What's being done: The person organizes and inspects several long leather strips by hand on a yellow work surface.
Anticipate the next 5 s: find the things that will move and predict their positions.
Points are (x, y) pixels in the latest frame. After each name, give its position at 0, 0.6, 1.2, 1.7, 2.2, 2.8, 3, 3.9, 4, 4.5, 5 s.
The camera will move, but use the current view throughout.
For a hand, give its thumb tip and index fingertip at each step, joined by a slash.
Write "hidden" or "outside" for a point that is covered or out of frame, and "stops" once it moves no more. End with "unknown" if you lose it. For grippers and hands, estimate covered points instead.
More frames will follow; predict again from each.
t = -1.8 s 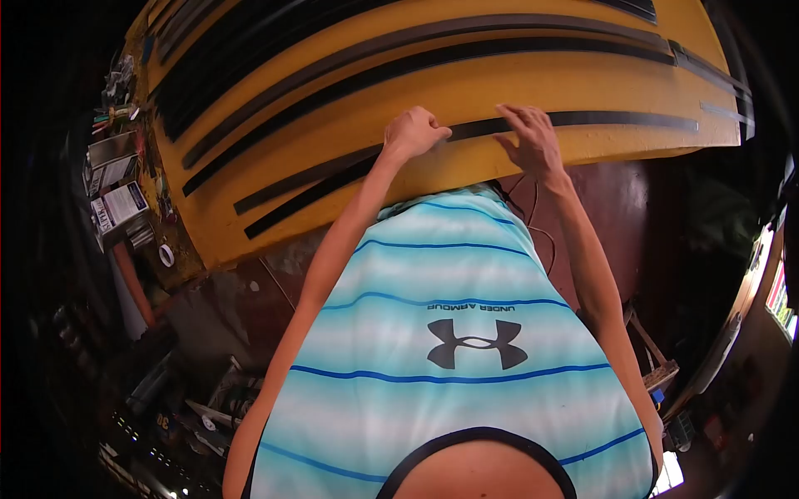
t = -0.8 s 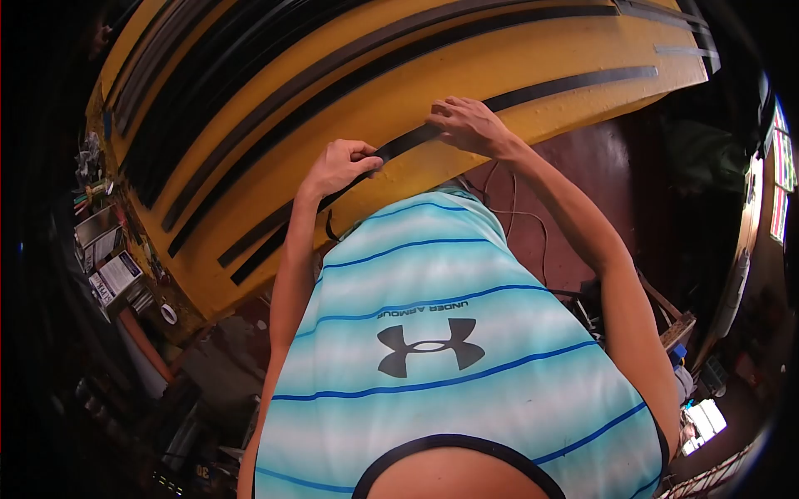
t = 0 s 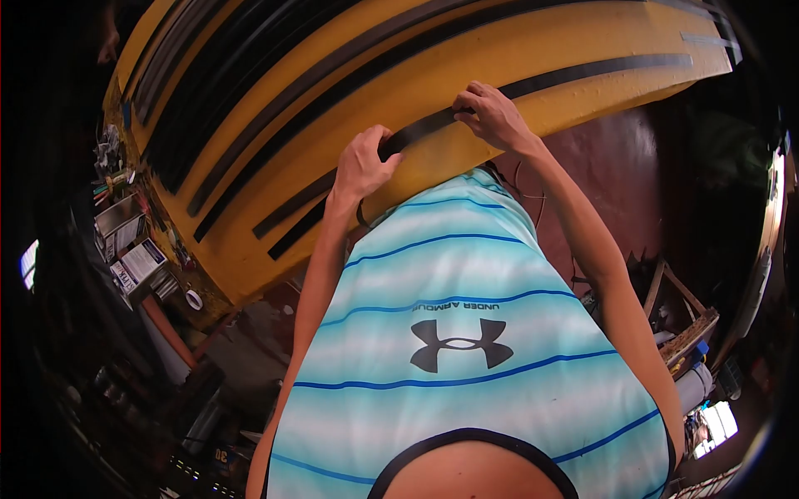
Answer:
long black leather strip: (459, 112) (462, 110) (458, 111) (464, 111) (467, 110) (447, 117) (440, 121) (439, 125) (439, 125) (452, 117) (455, 111)
left hand: (397, 154)/(386, 137) (413, 128)/(394, 140) (412, 133)/(398, 145) (410, 133)/(397, 147) (409, 133)/(396, 146) (409, 135)/(397, 146) (410, 137)/(397, 149) (413, 139)/(401, 150) (413, 137)/(402, 149) (412, 131)/(399, 147) (409, 130)/(399, 145)
right hand: (460, 117)/(460, 107) (450, 113)/(459, 103) (448, 115)/(460, 104) (449, 114)/(460, 103) (448, 115)/(459, 103) (449, 115)/(460, 105) (448, 116)/(460, 106) (453, 119)/(461, 107) (452, 118)/(456, 109) (431, 127)/(447, 113) (412, 160)/(404, 118)

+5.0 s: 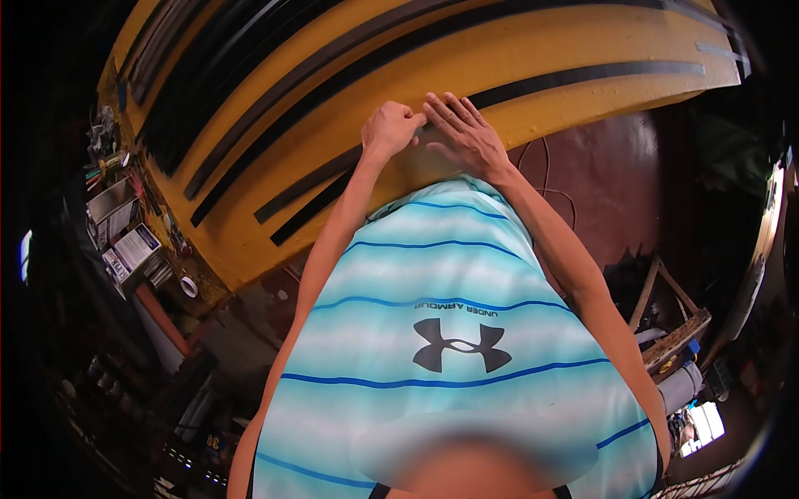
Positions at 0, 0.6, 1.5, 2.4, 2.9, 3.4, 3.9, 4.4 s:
long black leather strip: (474, 101) (473, 102) (496, 96) (539, 81) stops
left hand: (426, 117)/(414, 132) (428, 117)/(415, 132) (427, 121)/(413, 137) (490, 91)/(475, 103) (482, 96)/(464, 113) (473, 107)/(454, 116) (465, 102)/(448, 113) (466, 101)/(448, 113)
right hand: (429, 147)/(423, 105) (482, 112)/(475, 81) (498, 97)/(495, 89) (510, 97)/(505, 85) (500, 103)/(495, 87) (527, 96)/(518, 79) (509, 90)/(514, 80) (502, 86)/(515, 77)

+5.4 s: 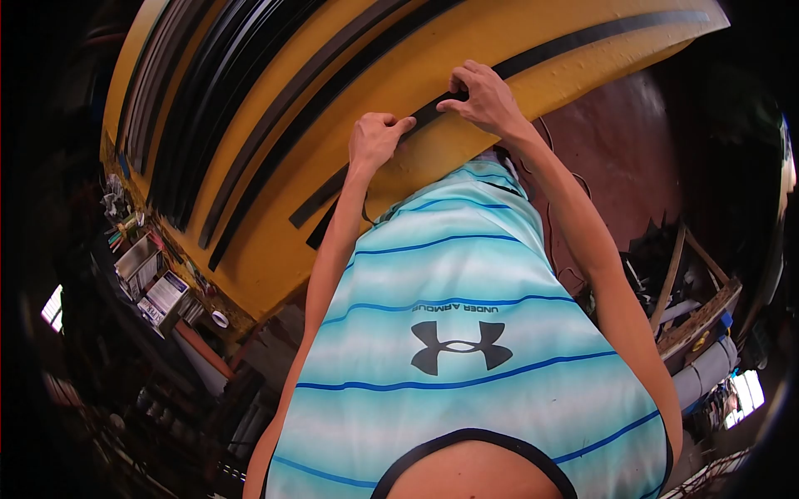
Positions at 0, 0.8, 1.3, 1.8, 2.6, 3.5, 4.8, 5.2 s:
long black leather strip: (494, 74) (497, 74) (491, 74) (472, 88) (478, 84) (491, 77) (521, 62) (516, 67)
left hand: (412, 120)/(402, 134) (412, 121)/(403, 135) (414, 123)/(405, 137) (416, 126)/(408, 139) (413, 126)/(406, 138) (411, 122)/(403, 137) (395, 148)/(378, 157) (400, 158)/(386, 158)
right hand: (441, 104)/(457, 87) (441, 107)/(460, 93) (441, 106)/(460, 91) (442, 109)/(461, 95) (440, 109)/(457, 95) (490, 90)/(488, 55) (473, 102)/(460, 85) (484, 101)/(470, 81)

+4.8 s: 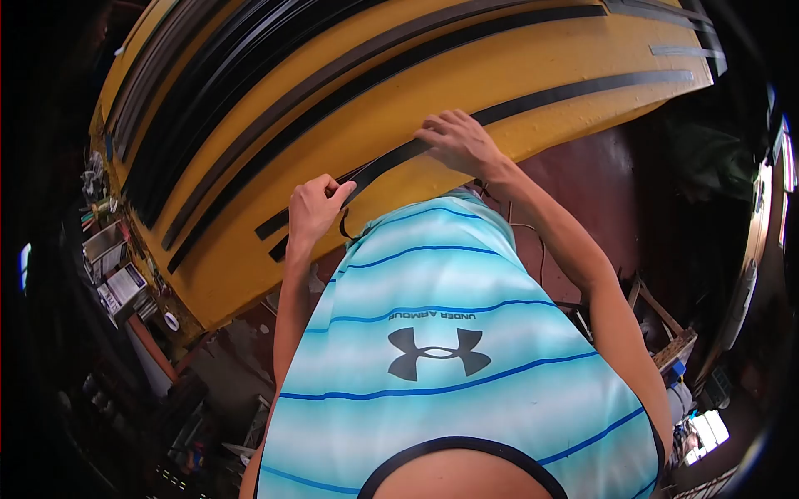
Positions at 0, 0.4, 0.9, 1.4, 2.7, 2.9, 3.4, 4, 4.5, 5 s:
long black leather strip: (481, 117) (475, 123) (470, 124) (472, 124) (472, 120) (465, 121) (453, 128) (454, 129) (457, 129) (451, 131)
left hand: (351, 187)/(335, 193) (354, 198)/(342, 195) (352, 191)/(344, 190) (351, 180)/(347, 183) (352, 168)/(349, 175) (354, 169)/(350, 176) (357, 175)/(346, 182) stops
right hand: (430, 152)/(420, 135) (440, 151)/(429, 132) (440, 154)/(432, 134) (430, 147)/(431, 134) (442, 140)/(438, 123) (441, 142)/(434, 125) (395, 157)/(394, 147) (397, 158)/(390, 147) (394, 159)/(390, 148) (389, 158)/(395, 147)

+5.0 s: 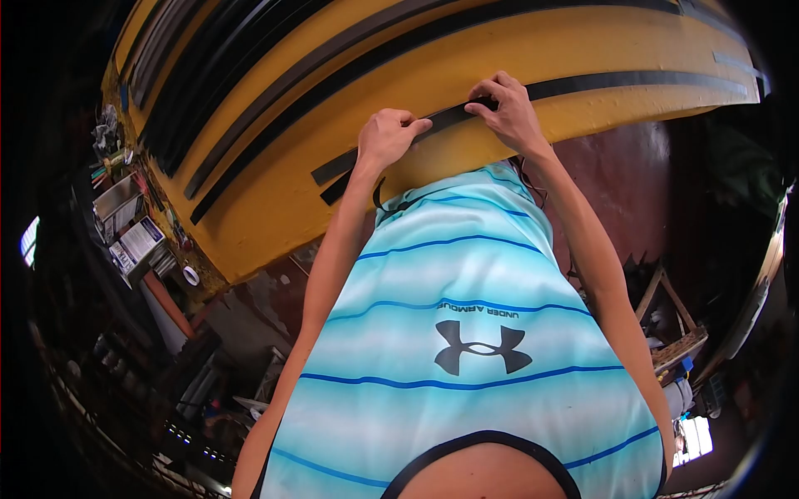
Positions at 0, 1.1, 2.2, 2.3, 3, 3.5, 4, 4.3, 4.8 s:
right hand: (469, 107)/(475, 97) (471, 109)/(471, 105) (471, 107)/(473, 103) (469, 105)/(474, 101) (472, 111)/(463, 96) (443, 143)/(436, 106) (444, 147)/(428, 116) (501, 125)/(495, 93) (444, 130)/(429, 108)

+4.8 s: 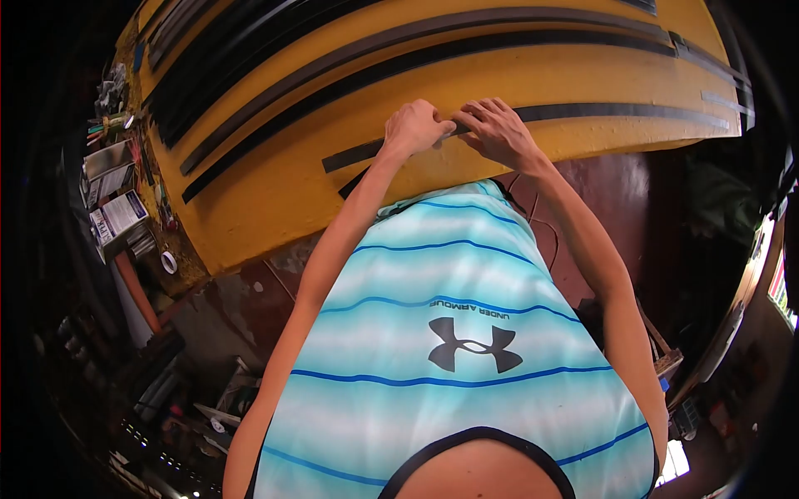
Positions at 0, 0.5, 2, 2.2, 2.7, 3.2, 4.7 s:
left hand: (451, 126)/(439, 134) (430, 143)/(411, 143) (408, 139)/(395, 149) stops
right hand: (465, 138)/(455, 115) (454, 141)/(445, 119) (452, 129)/(457, 120) (450, 128)/(458, 121) (445, 131)/(457, 119) stops

